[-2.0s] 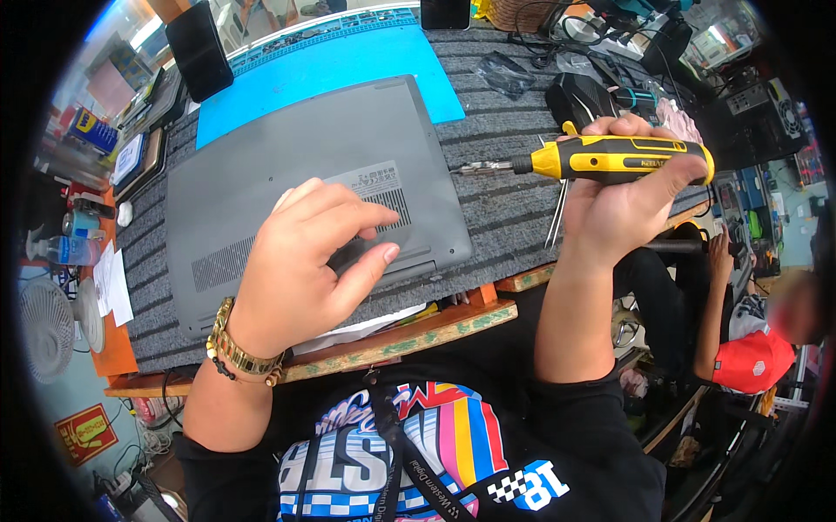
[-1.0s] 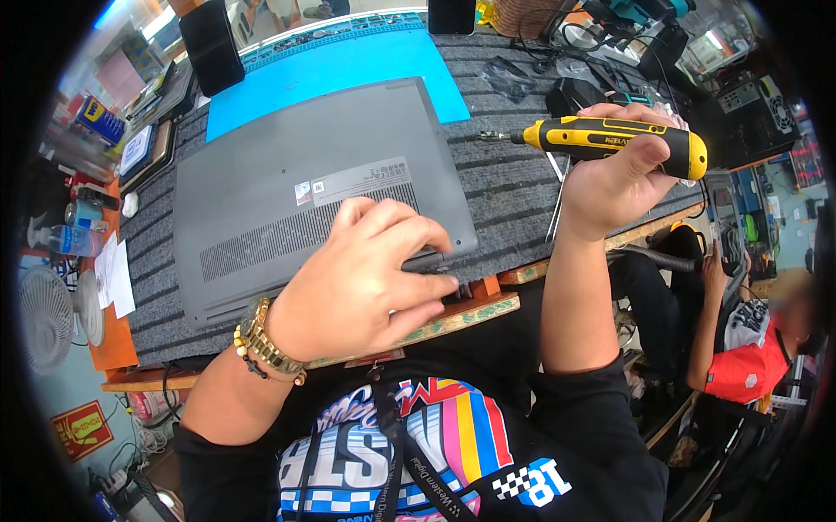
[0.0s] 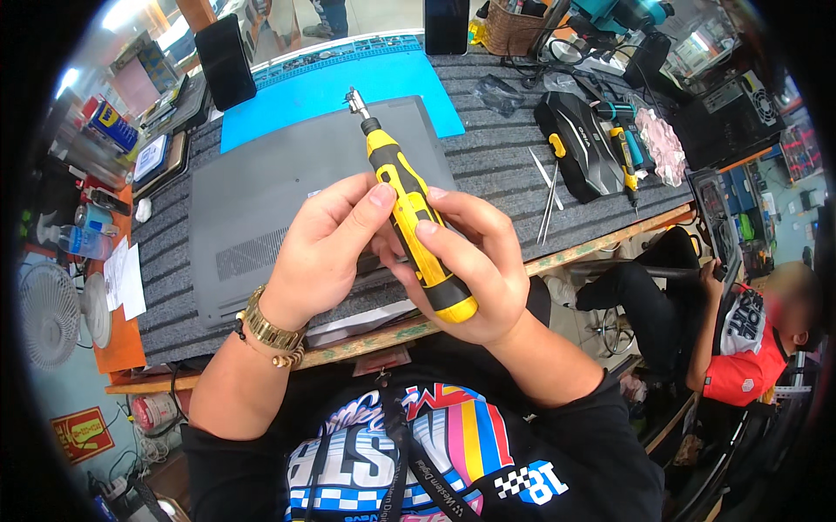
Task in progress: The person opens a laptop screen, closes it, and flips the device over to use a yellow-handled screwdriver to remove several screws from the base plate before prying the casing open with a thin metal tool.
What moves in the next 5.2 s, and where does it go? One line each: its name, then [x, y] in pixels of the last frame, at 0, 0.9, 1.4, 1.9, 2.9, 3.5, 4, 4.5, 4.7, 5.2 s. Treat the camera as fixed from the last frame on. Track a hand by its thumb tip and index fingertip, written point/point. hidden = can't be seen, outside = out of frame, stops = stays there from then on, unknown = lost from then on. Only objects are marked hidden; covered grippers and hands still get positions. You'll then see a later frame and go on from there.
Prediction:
yellow and black electric screwdriver: [410, 215] [370, 190] [375, 193] stops
metal tweezers: [549, 206] [573, 199] [540, 224] [526, 235] [512, 237] [519, 230] [521, 232] [516, 235] [509, 208] [515, 221]
left hand: [382, 186]/[410, 200] [355, 161]/[380, 158] [363, 166]/[384, 161] [364, 167]/[383, 162] stops
right hand: [401, 269]/[417, 229] [568, 207]/[569, 211] [525, 236]/[520, 211] [503, 245]/[495, 229] [490, 244]/[486, 233] [498, 241]/[492, 226] [502, 242]/[497, 225] [495, 241]/[490, 231] [496, 222]/[490, 212] [497, 230]/[494, 223]

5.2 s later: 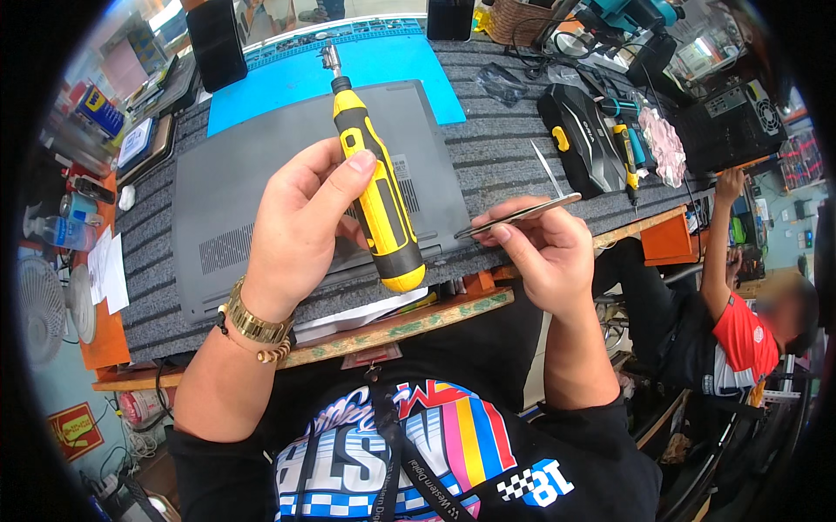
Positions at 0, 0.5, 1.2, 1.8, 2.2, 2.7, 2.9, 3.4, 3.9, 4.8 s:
metal tweezers: [520, 215] [515, 226] [511, 238] [511, 259] [509, 249] [507, 247] [503, 252] [503, 252] [503, 245] [504, 244]
right hand: [498, 224]/[495, 216] [492, 235]/[491, 233] [489, 243]/[481, 231] [484, 252]/[482, 242] [486, 248]/[484, 235] [487, 246]/[482, 231] [479, 249]/[479, 233] stops

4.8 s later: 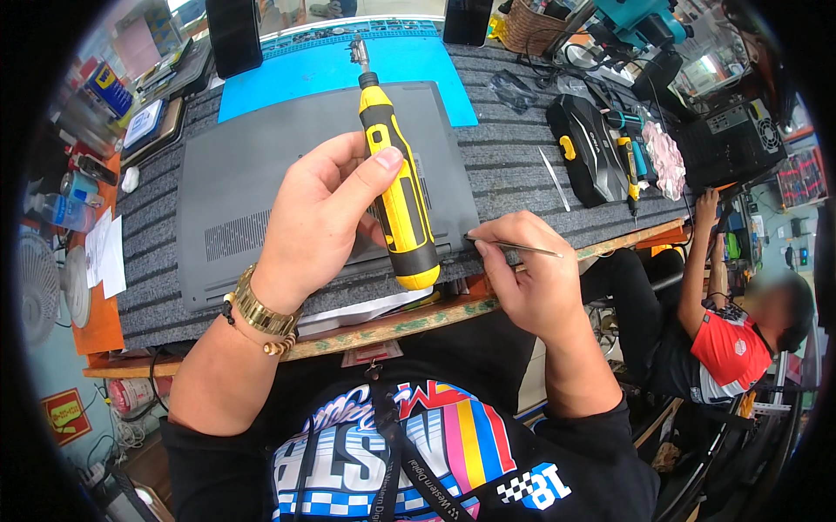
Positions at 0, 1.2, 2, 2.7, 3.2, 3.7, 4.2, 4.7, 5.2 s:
metal tweezers: [513, 247] [528, 242] [520, 245] [519, 253] [521, 264] [521, 255] [517, 255] [512, 276] [516, 285]
right hand: [487, 248]/[487, 236] [497, 246]/[499, 235] [490, 245]/[490, 231] [490, 249]/[490, 235] [488, 252]/[492, 246] [489, 248]/[493, 238] [488, 249]/[489, 237] [486, 262]/[489, 251] [486, 261]/[492, 256]

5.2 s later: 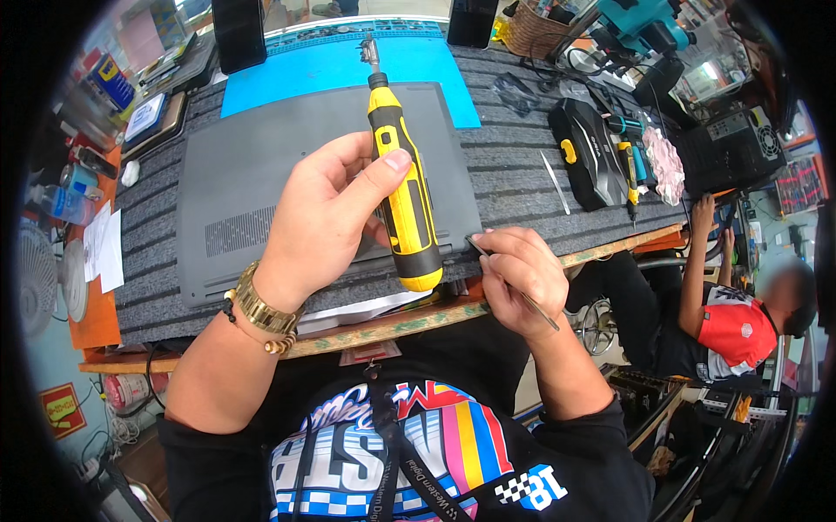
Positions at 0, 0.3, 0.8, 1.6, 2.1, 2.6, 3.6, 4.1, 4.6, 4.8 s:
yellow and black electric screwdriver: [398, 181] [399, 181] [399, 182] [397, 182] [399, 182] [398, 185] [398, 181] [400, 184] [413, 193] [420, 193]
metal tweezers: [515, 286] [516, 281] [513, 268] [510, 294] [517, 281] [528, 207] [478, 37] [522, 61] [524, 167] [524, 167]
left hand: [396, 154]/[413, 155] [397, 154]/[412, 155] [398, 156]/[414, 154] [397, 155]/[412, 155] [399, 156]/[413, 155] [399, 159]/[413, 157] [405, 157]/[410, 164] [411, 162]/[416, 170] [421, 175]/[427, 175] [425, 180]/[439, 172]
right hand: [485, 262]/[491, 257] [487, 259]/[493, 257] [488, 252]/[492, 244] [481, 267]/[489, 261] [484, 259]/[492, 254] [500, 196]/[505, 189] [455, 50]/[461, 45] [509, 81]/[523, 93] [484, 192]/[502, 163] [420, 258]/[446, 176]

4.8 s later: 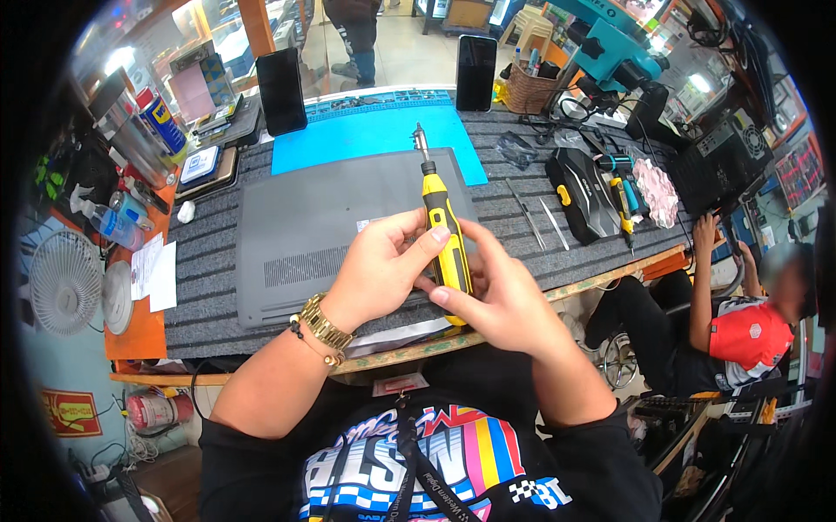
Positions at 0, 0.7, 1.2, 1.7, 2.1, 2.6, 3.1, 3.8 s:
yellow and black electric screwdriver: [441, 239] [553, 220] [557, 224] [553, 222] [548, 221] [549, 229] stops
thin flat metal pry tool: [554, 223] hidden hidden hidden hidden hidden hidden [566, 192]
left hand: [445, 228]/[455, 222] [430, 222]/[439, 208] [382, 182]/[389, 167] [285, 181]/[276, 161] [256, 261]/[233, 228] unknown
right hand: [443, 289]/[461, 225] [553, 245]/[568, 214] [559, 248]/[578, 228] [553, 225]/[561, 210] [546, 232]/[559, 212] [567, 211]/[565, 207] [565, 237]/[564, 238] [564, 229]/[564, 231]

